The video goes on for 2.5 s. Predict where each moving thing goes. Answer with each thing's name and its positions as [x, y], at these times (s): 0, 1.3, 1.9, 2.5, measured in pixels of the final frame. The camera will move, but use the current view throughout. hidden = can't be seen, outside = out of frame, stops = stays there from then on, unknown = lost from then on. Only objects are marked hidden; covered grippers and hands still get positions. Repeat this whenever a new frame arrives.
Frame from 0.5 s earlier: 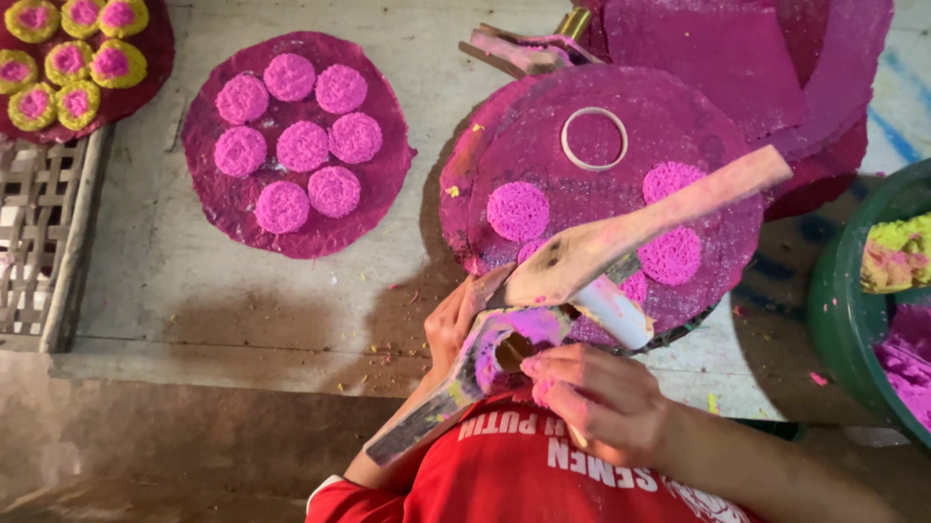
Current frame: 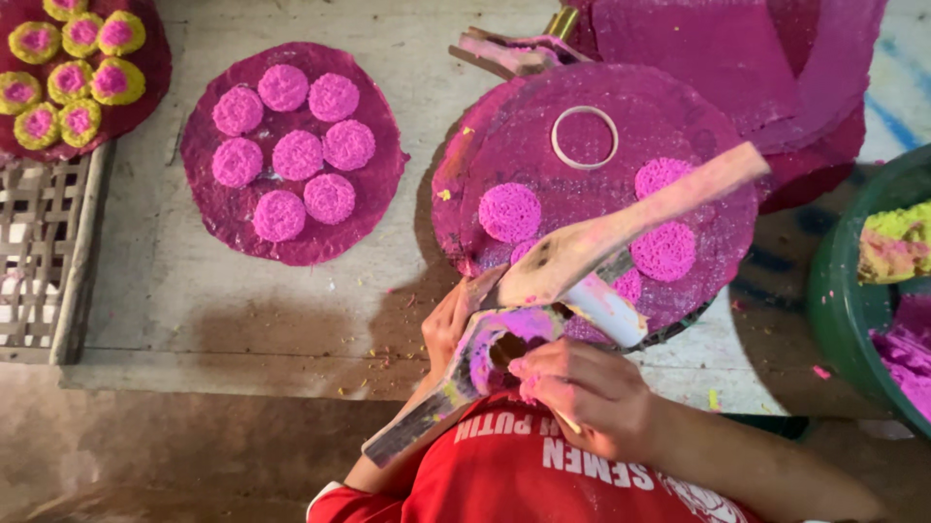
thin wooden stick: [567, 421] [583, 412] [587, 423] [580, 420]

